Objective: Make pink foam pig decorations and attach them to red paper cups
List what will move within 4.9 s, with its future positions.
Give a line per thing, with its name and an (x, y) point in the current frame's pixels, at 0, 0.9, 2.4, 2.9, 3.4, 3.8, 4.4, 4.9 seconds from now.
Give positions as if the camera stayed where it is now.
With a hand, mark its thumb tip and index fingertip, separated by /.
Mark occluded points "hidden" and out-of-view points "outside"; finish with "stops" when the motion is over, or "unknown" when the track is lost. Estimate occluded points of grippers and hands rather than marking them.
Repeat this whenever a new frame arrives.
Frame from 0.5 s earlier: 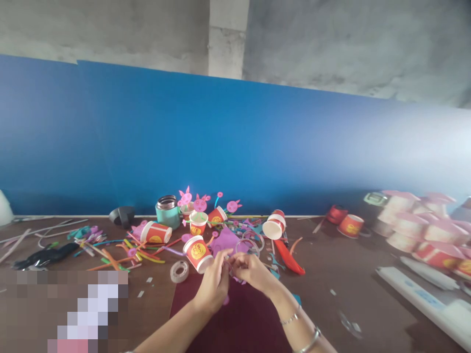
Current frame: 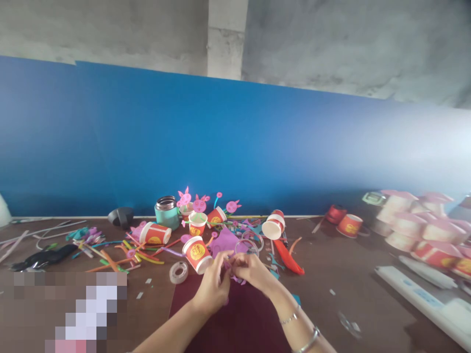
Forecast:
red paper cup with pink pig face and purple stick arm: (197, 254) (197, 254) (197, 254) (197, 254) (197, 254) (201, 256) (209, 283) (213, 282)
small pink foam pig ear: (229, 259) (229, 258) (227, 257) (224, 258) (230, 256) (243, 245) (234, 232) (222, 230)
left hand: (230, 269)/(233, 255) (231, 260)/(231, 265) (226, 258)/(227, 268) (226, 257)/(225, 266) (228, 262)/(229, 264) (200, 240)/(191, 234) (214, 276)/(215, 273) (216, 277)/(213, 279)
right hand: (234, 271)/(230, 271) (235, 259)/(236, 268) (234, 257)/(230, 265) (244, 258)/(240, 259) (235, 255)/(232, 257) (240, 245)/(241, 249) (237, 232)/(238, 235) (224, 231)/(224, 232)

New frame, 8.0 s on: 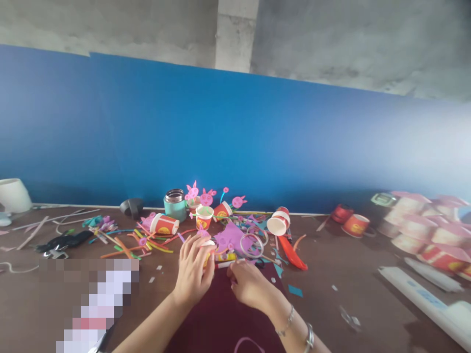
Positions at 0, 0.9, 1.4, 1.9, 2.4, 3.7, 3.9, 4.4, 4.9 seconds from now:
small pink foam pig ear: (232, 282) (232, 257) hidden hidden hidden (234, 249) (235, 248) (230, 243) (231, 248)
left hand: (210, 257)/(217, 250) (237, 255)/(239, 259) (238, 261)/(240, 244) (237, 255)/(236, 255) (238, 257)/(238, 261) (233, 250)/(234, 252) (233, 250)/(235, 254) (230, 248)/(233, 242) (226, 245)/(229, 233)
right hand: (237, 284)/(229, 280) (252, 254)/(250, 254) (245, 251)/(242, 252) (246, 254)/(241, 255) (247, 258)/(243, 261) (252, 247)/(249, 250) (246, 242)/(243, 245) (245, 247)/(243, 251) (230, 253)/(232, 261)

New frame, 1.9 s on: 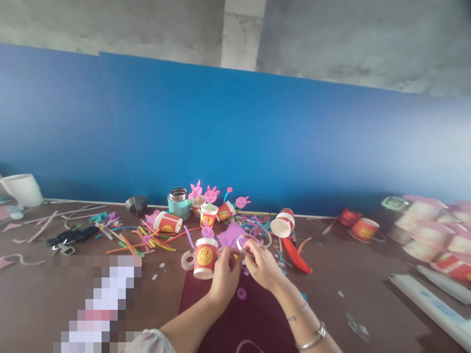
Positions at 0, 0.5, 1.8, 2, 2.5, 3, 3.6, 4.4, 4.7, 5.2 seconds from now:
thin white double-sided tape roll: (247, 245) (246, 248) (255, 245) stops
left hand: (240, 256)/(239, 255) (240, 257)/(240, 262) (236, 251)/(237, 253) (236, 250)/(237, 254) (233, 248)/(236, 242) (229, 245)/(232, 233) (230, 244)/(235, 234) (234, 244)/(234, 250) (233, 245)/(232, 248) (237, 247)/(237, 250)
right hand: (249, 255)/(244, 256) (250, 260)/(245, 262) (255, 249)/(252, 251) (249, 243)/(246, 246) (248, 248)/(246, 252) (233, 254)/(235, 261) (230, 254)/(233, 257) (241, 247)/(238, 242) (240, 249)/(238, 258) (240, 247)/(233, 251)

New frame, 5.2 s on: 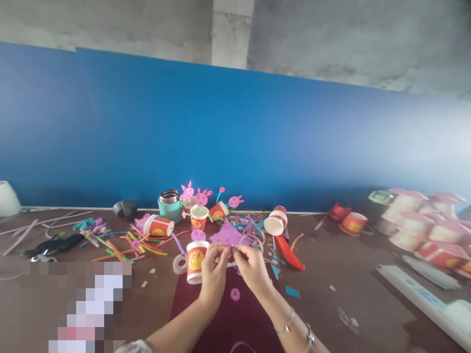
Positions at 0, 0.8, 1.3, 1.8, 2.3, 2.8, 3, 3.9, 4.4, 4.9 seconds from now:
red paper cup with pink pig face and purple stick arm: (196, 263) (196, 263) (196, 263) (196, 263) (196, 263) (196, 263) (202, 258) (211, 276) stops
small pink foam pig ear: (230, 247) (231, 247) (231, 246) (232, 248) (232, 248) (240, 243) (243, 239) (226, 228) stops
left hand: (229, 248)/(230, 251) (230, 250)/(231, 253) (230, 249)/(231, 252) (230, 248)/(232, 253) (234, 248)/(235, 251) (228, 254)/(225, 237) (217, 268)/(207, 235) (215, 286)/(225, 269) stops
right hand: (232, 248)/(226, 252) (233, 250)/(229, 260) (233, 250)/(227, 256) (235, 251)/(232, 259) (242, 244)/(239, 245) (240, 241)/(240, 246) (243, 239)/(245, 241) (227, 231)/(228, 231) (225, 231)/(226, 232) (223, 235)/(226, 225)

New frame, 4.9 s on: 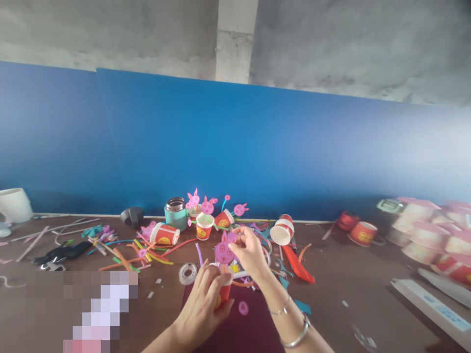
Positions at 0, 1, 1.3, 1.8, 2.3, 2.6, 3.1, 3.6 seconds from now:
red paper cup with pink pig face and purple stick arm: (222, 285) (216, 279) (217, 279) (218, 281) (215, 276) (214, 272) (209, 266) (210, 269)
small pink foam pig ear: (224, 237) (204, 231) (209, 231) (216, 233) (207, 231) (205, 230) hidden hidden
small pink foam pig ear: (233, 237) (214, 230) (218, 231) (225, 234) (216, 230) (214, 229) hidden hidden
round pink foam pig snout: (244, 308) (244, 308) (244, 308) (244, 308) (244, 308) (244, 308) (240, 302) (248, 277)
left hand: (225, 296)/(232, 278) (214, 278)/(215, 259) (215, 282)/(216, 263) (219, 284)/(223, 269) (213, 278)/(215, 260) (214, 275)/(213, 252) (226, 287)/(229, 263) (255, 275)/(255, 278)
right hand: (230, 244)/(232, 234) (241, 248)/(242, 248) (243, 257)/(245, 263) (246, 272)/(250, 277) (245, 249)/(244, 249) (254, 288)/(249, 287) (242, 302)/(243, 299) (257, 264)/(255, 265)

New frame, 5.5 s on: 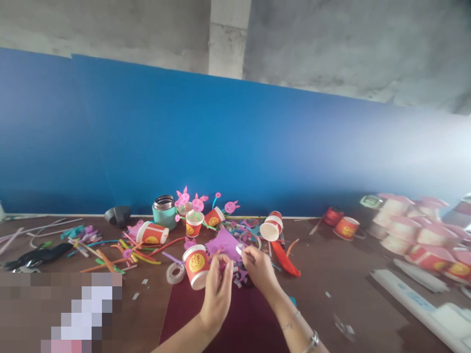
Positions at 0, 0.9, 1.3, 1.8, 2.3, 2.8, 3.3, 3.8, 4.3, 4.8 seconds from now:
round pink foam pig snout: (224, 261) (228, 261) (228, 264) (230, 264) (231, 264) (233, 263) (234, 264) (231, 263) stops
left hand: (229, 264)/(231, 267) (223, 257)/(225, 249) (227, 256)/(231, 271) (232, 263)/(230, 272) (231, 264)/(233, 270) (237, 266)/(236, 275) (235, 266)/(234, 274) (232, 263)/(230, 273) (234, 264)/(234, 269) (232, 265)/(234, 268)
right hand: (242, 255)/(242, 263) (236, 263)/(236, 257) (241, 262)/(238, 260) (237, 260)/(238, 265) (238, 258)/(238, 253) (235, 259)/(241, 272) (237, 255)/(243, 268) (239, 256)/(236, 261) (237, 261)/(232, 266) (237, 261)/(231, 265)

